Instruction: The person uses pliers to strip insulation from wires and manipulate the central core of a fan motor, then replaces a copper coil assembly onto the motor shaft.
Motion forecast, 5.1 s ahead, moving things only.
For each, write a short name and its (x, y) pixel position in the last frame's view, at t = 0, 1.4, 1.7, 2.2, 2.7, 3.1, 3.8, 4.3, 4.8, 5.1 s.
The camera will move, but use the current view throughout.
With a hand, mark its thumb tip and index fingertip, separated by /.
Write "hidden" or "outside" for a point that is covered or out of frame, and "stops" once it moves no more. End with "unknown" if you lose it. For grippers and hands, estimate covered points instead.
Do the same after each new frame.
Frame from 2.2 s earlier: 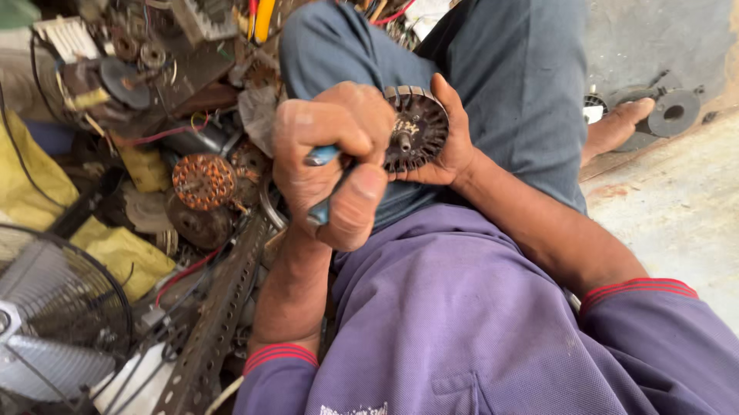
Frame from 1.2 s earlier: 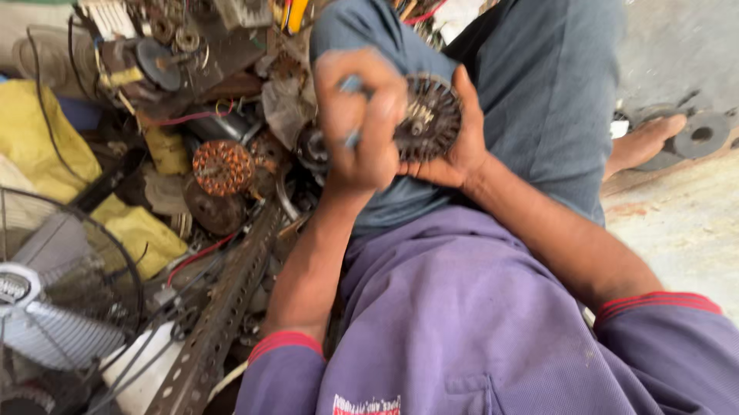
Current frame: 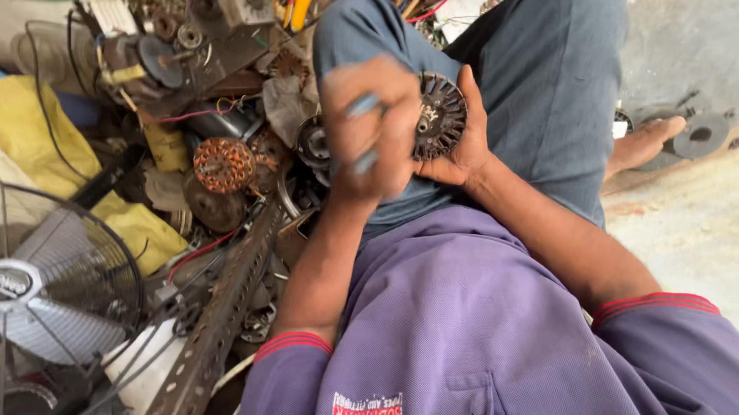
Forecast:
blue-handled needle-nose pliers: (367, 130) (402, 109) (404, 111) (397, 111) (409, 119) (412, 95) (289, 91) (291, 57) (351, 63) (359, 114)
slotted fan stator core with shaft: (431, 116) (433, 135) (434, 133) (434, 128) (442, 128) (441, 134) (430, 106) outside (437, 107) (422, 131)
left hand: (407, 105)/(408, 110) (430, 89)/(433, 87) (430, 93)/(436, 101) (422, 88)/(431, 93) (435, 96)/(441, 95) (431, 87)/(432, 90) (284, 61)/(317, 67) (220, 49)/(272, 25) (314, 65)/(355, 50) (386, 71)/(396, 78)
right hand: (473, 69)/(395, 93) (462, 86)/(397, 100) (461, 85)/(397, 102) (462, 83)/(400, 101) (458, 78)/(409, 90) (451, 79)/(405, 110) (479, 55)/(386, 101) outside (487, 55)/(403, 83) (461, 70)/(395, 92)

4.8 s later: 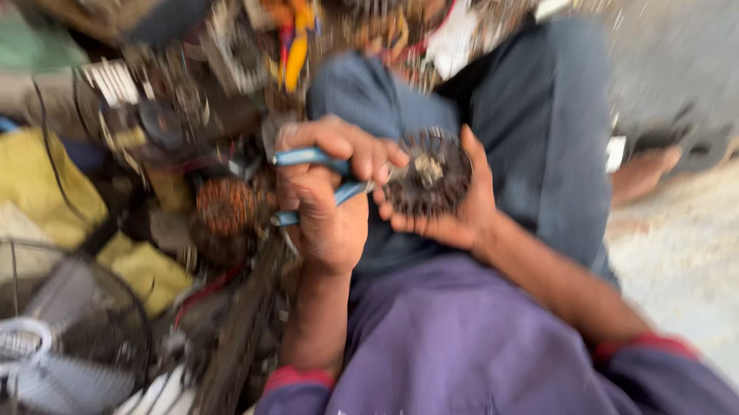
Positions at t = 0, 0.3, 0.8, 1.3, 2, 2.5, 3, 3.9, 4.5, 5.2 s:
blue-handled needle-nose pliers: (337, 182) (349, 209) (337, 181) (352, 170) (386, 192) (344, 180) (334, 191) (389, 168) (382, 184) (388, 169)
slotted fan stator core with shaft: (426, 174) (414, 193) (412, 184) (414, 186) (433, 182) (414, 184) (412, 180) (425, 190) stops
left hand: (303, 192)/(341, 165) (372, 174)/(382, 175) (352, 151)/(360, 154) (369, 149)/(374, 153) (404, 176)/(403, 171) (371, 162)/(376, 159) (371, 169)/(376, 171) (417, 155)/(419, 157) (415, 166)/(420, 167) (416, 158)/(418, 161)
right hand: (472, 125)/(393, 154) (448, 138)/(386, 158) (453, 134)/(380, 163) (446, 138)/(377, 162) (451, 134)/(392, 159) (451, 135)/(382, 159) (451, 135)/(384, 156) (443, 141)/(381, 172) (446, 135)/(393, 163) (444, 135)/(378, 165)

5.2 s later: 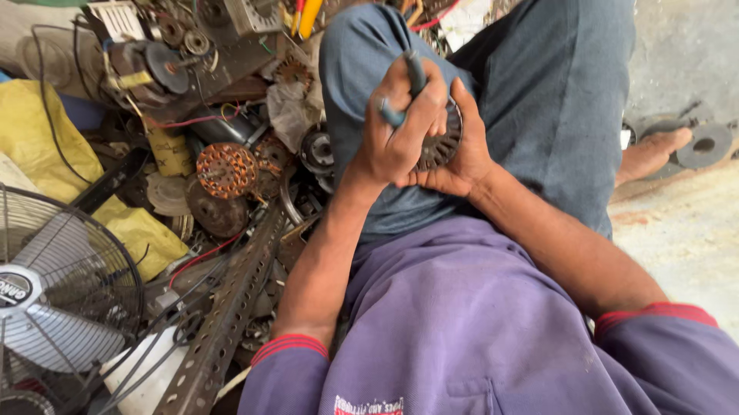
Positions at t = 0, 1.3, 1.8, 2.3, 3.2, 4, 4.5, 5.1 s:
blue-handled needle-nose pliers: (406, 98) (298, 170) (350, 157) (409, 158) (417, 129) (294, 166) (326, 150) (353, 146)
slotted fan stator core with shaft: (436, 136) (425, 149) (430, 133) (437, 112) (441, 138) (420, 125) (412, 132) (424, 137)
left hand: (437, 86)/(438, 92) (272, 146)/(295, 141) (335, 142)/(354, 122) (456, 122)/(459, 119) (443, 115)/(448, 110) (243, 137)/(270, 139) (323, 122)/(347, 119) (401, 113)/(403, 117)
right hand: (463, 80)/(391, 112) (473, 131)/(388, 138) (492, 85)/(395, 112) (479, 81)/(435, 116) (457, 90)/(449, 134) (477, 73)/(381, 109) (463, 83)/(383, 107) (468, 85)/(399, 110)

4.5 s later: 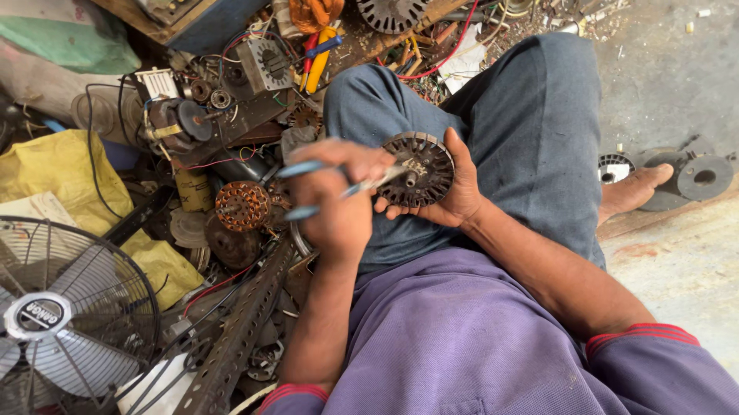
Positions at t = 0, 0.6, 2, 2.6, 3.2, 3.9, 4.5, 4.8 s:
blue-handled needle-nose pliers: (335, 187) (357, 184) (346, 219) (380, 183) (347, 179) (385, 158) (403, 157) (391, 150)
left hand: (333, 165)/(353, 161) (397, 158)/(400, 161) (312, 185)/(331, 198) (399, 169)/(408, 166) (364, 171)/(376, 166) (408, 143)/(412, 151) (427, 143)/(425, 151) (415, 138)/(416, 145)
right hand: (458, 128)/(387, 148) (462, 130)/(402, 151) (471, 117)/(391, 146) (458, 131)/(397, 154) (443, 131)/(388, 153) (442, 134)/(391, 152) (437, 137)/(394, 157) (438, 138)/(400, 160)

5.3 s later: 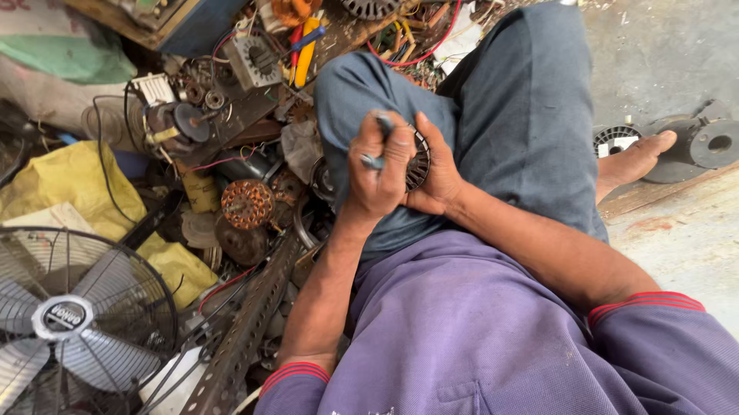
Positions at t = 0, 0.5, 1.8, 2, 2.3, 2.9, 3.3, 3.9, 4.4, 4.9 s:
blue-handled needle-nose pliers: (380, 144) (341, 163) (364, 155) (363, 152) (385, 135) (357, 136) (339, 174) (362, 161) (351, 172) (372, 175)
slotted fan stator core with shaft: (413, 159) (403, 151) (407, 151) (404, 155) (408, 158) (401, 155) (397, 156) (405, 155) (404, 151) (413, 142)
left hand: (406, 123)/(407, 131) (364, 143)/(376, 149) (391, 142)/(396, 137) (396, 124)/(403, 140) (417, 117)/(410, 129) (381, 114)/(384, 119) (375, 179)/(350, 138) (388, 141)/(387, 136) (372, 148)/(374, 144) (382, 151)/(386, 147)
right hand: (422, 113)/(390, 141) (430, 110)/(385, 135) (435, 108)/(391, 134) (432, 105)/(384, 135) (430, 106)/(386, 137) (429, 108)/(385, 136) (427, 110)/(375, 137) (427, 110)/(380, 133) (428, 114)/(374, 138) (438, 105)/(389, 137)

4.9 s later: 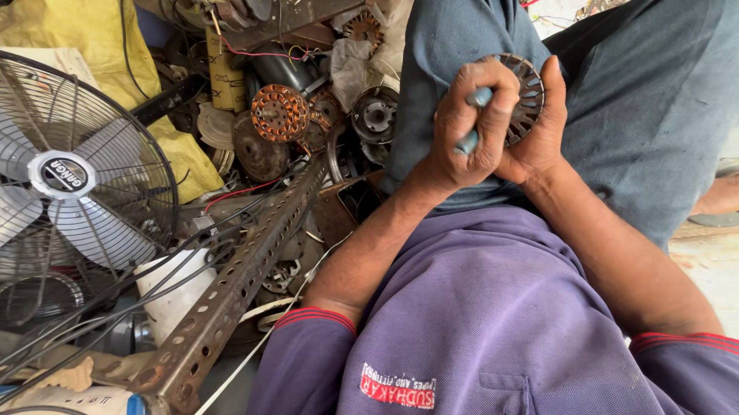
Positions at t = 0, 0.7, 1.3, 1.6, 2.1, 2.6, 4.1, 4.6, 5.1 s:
blue-handled needle-nose pliers: (476, 119) (419, 90) (462, 127) (450, 139) (466, 80) (453, 89) (435, 73) (435, 75) (457, 88)
slotted fan stator core with shaft: (512, 99) (495, 100) (500, 101) (499, 106) (503, 104) (499, 105) outside outside outside
left hand: (503, 93)/(508, 89) (439, 71)/(437, 65) (503, 115)/(502, 93) (497, 108)/(495, 93) (499, 56)/(501, 63) (488, 64)/(491, 70) (390, 48)/(435, 51) (391, 44)/(437, 47) (408, 48)/(444, 54)
right hand: (562, 62)/(486, 85) (560, 58)/(471, 77) (553, 61)/(476, 77) (559, 56)/(483, 78) (559, 63)/(483, 77) (559, 63)/(481, 75) outside outside outside

